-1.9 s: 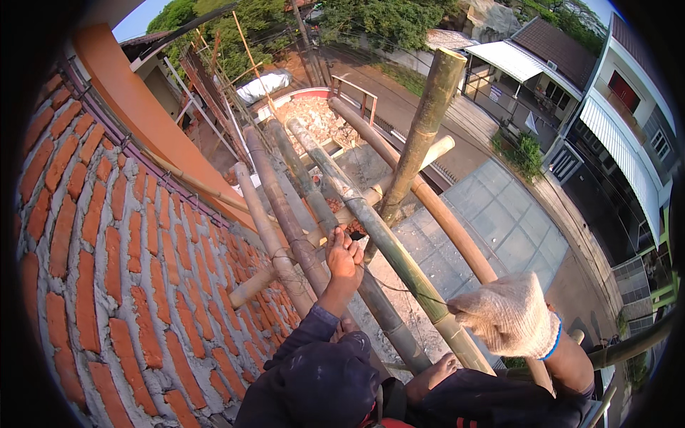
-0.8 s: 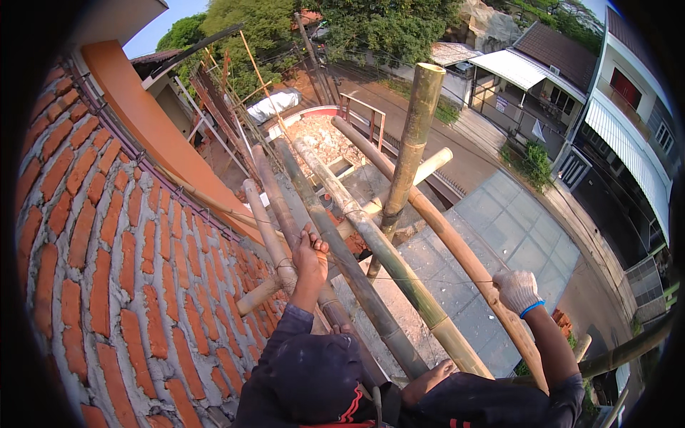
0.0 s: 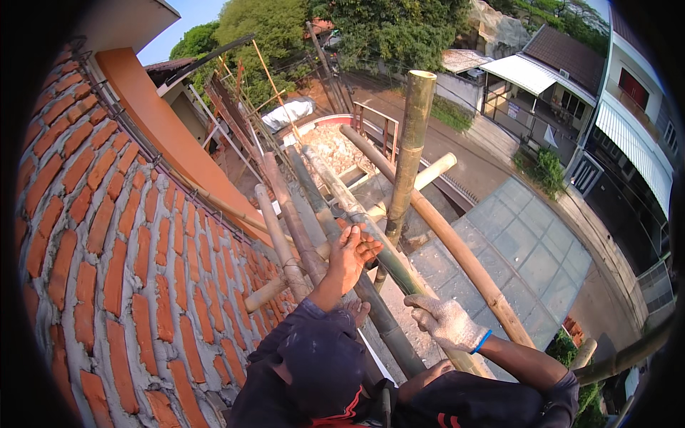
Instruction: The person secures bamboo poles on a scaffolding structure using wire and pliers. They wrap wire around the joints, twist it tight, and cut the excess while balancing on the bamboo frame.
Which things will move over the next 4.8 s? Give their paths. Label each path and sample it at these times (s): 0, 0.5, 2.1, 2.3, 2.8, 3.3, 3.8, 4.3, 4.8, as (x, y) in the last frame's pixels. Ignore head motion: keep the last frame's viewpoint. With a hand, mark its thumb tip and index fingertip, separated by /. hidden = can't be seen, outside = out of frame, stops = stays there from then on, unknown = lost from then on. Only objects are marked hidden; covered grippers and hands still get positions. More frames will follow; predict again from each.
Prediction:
thin dark tie wire: (394, 274) (415, 264) (400, 290) (397, 293) (361, 258) (362, 263) (368, 268) (366, 253) (364, 236)
left hand: (351, 227)/(362, 226) (373, 243)/(382, 246) (399, 281)/(401, 290) (394, 285)/(396, 294) (337, 209)/(342, 211) (343, 222)/(349, 221) (349, 227)/(354, 227) (351, 234)/(356, 235) (353, 233)/(352, 234)
right hand: (416, 319)/(410, 305) (457, 278)/(456, 275) (425, 305)/(432, 305) (423, 305)/(428, 311) (397, 296)/(393, 302) (390, 299)/(387, 306) (396, 285)/(398, 291) (386, 255)/(389, 258) (375, 234)/(379, 230)

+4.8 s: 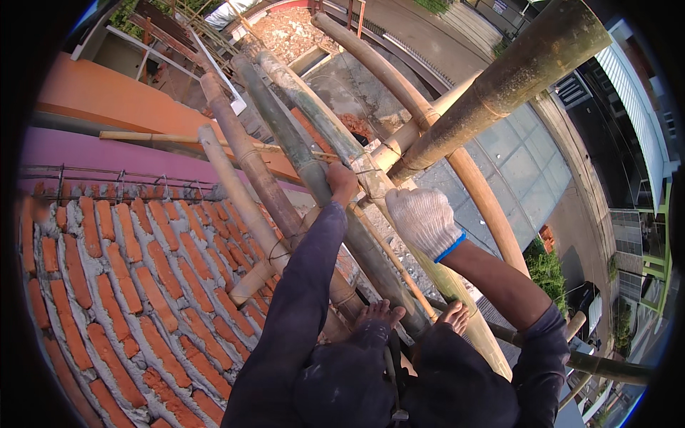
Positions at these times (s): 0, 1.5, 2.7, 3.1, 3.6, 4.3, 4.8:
thin dark tie wire: (369, 189) (359, 163) (347, 156) (350, 154) (350, 148) (347, 157) (347, 165)
left hand: (346, 171)/(344, 170) (347, 180)/(342, 171) (341, 180)/(338, 179) (349, 184)/(347, 183) stops
right hand: (399, 212)/(405, 205) (365, 141)/(365, 142) (356, 135)/(351, 131) (361, 129)/(361, 129) (348, 107)/(352, 106) (347, 137)/(346, 138) (353, 159)/(350, 157)

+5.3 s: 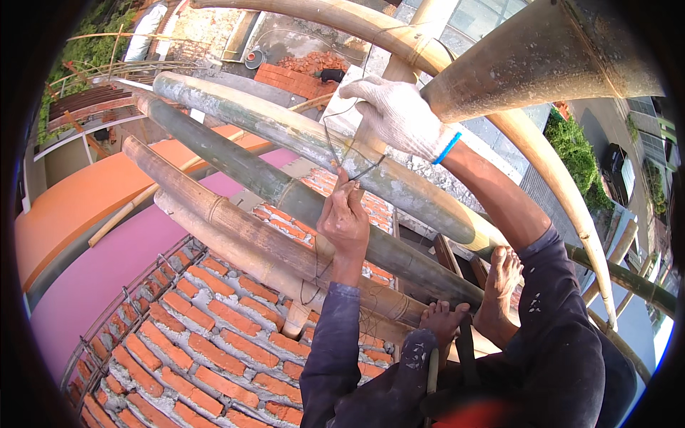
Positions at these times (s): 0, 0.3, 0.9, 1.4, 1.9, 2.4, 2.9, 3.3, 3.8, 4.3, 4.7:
thin dark tie wire: (329, 137) (329, 146) (337, 144) (320, 141) (342, 150) (327, 148) (325, 153) (329, 152) (347, 160) (342, 152) (340, 151)
right hand: (358, 110)/(339, 93) (343, 129)/(323, 125) (310, 104)/(313, 98) (255, 90)/(250, 86) (317, 130)/(321, 130) (407, 166)/(400, 154) (344, 140)/(348, 109) (325, 136)/(321, 106) (407, 191)/(388, 177) (379, 168)/(379, 165) (400, 164)/(392, 158)

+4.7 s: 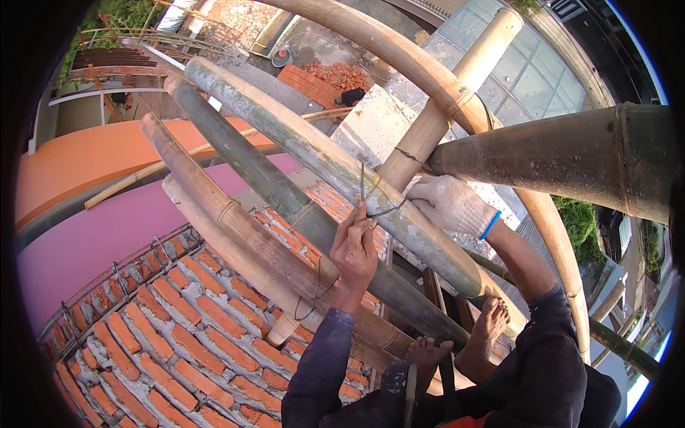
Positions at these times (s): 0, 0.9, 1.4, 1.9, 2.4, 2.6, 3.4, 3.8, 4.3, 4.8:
thin dark tie wire: (362, 181) (376, 195) (376, 190) (373, 191) (378, 196) (379, 196) (379, 201) (383, 195) (388, 195) (384, 200)
left hand: (368, 223)/(365, 225) (373, 225)/(373, 225) (372, 227)/(375, 225) (374, 227)/(374, 227) (375, 231)/(377, 228) (375, 229)/(377, 227) (372, 231)/(374, 225) (374, 232)/(378, 223) (378, 223)/(381, 214) (380, 213)/(380, 206)
right hand: (415, 204)/(408, 196) (377, 174)/(374, 166) (434, 215)/(424, 209) (375, 200)/(370, 184) (371, 185)/(366, 178) (368, 179)/(363, 177) (385, 181)/(375, 177) (411, 213)/(403, 210) (439, 206)/(442, 206) (408, 234)/(403, 227)

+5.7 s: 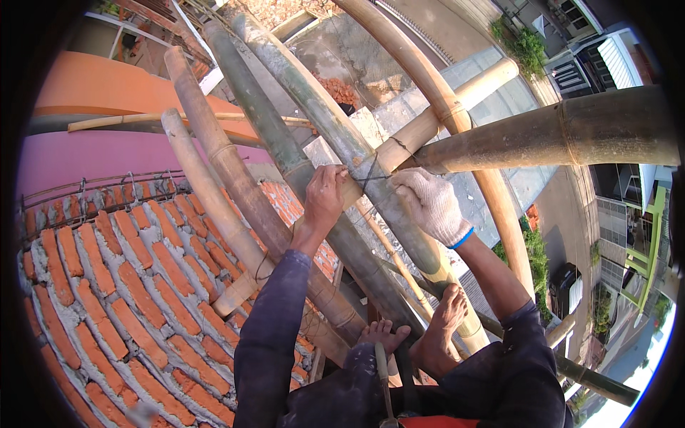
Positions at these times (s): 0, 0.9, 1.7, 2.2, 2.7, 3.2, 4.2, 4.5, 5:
thin dark tie wire: (367, 177) (365, 178) (355, 173) (359, 180) (360, 171) (379, 157) (380, 171) stops
left hand: (342, 173)/(341, 170) (363, 180)/(360, 177) (362, 176)/(362, 174) (357, 172)/(359, 168) (358, 158)/(361, 153) (378, 155)/(377, 138) (382, 182)/(389, 171) (383, 178)/(390, 168) (383, 180)/(388, 174)
right hand: (400, 192)/(397, 183) (379, 185)/(382, 179) (370, 175)/(378, 165) (380, 175)/(389, 170) (383, 187)/(389, 183) (367, 178)/(378, 181) (390, 164)/(382, 173) stops

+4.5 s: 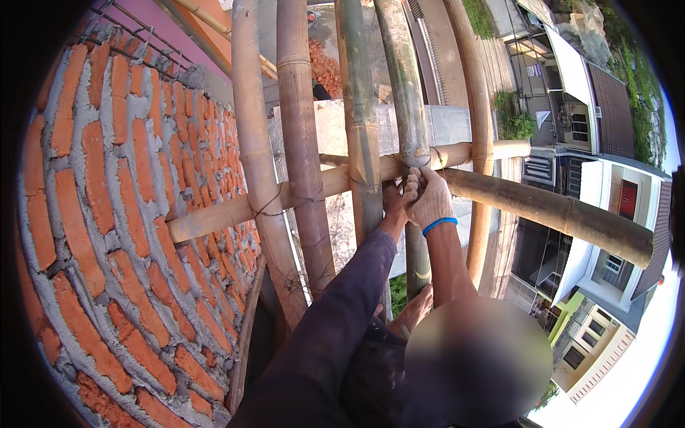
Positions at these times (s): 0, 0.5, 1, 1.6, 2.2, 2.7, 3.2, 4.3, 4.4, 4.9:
long-handled steel pincer pliers: hidden hidden hidden hidden hidden hidden hidden (663, 236) (664, 247) (615, 286)
left hand: (395, 173)/(404, 168) (396, 174)/(403, 172) (400, 178)/(403, 172) (400, 179)/(404, 174) (399, 177)/(403, 176) (399, 176)/(404, 171) (405, 193)/(405, 193) (377, 252)/(368, 220) (340, 263)/(332, 213) (314, 287)/(314, 265)
right hand: (423, 166)/(415, 171) (420, 167)/(417, 173) (419, 166)/(428, 171) (393, 138)/(400, 134) (389, 135)/(394, 129) (408, 156)/(404, 145) (411, 407)/(392, 373) (664, 283)/(664, 255) (665, 282)/(670, 255) (642, 284)/(652, 261)

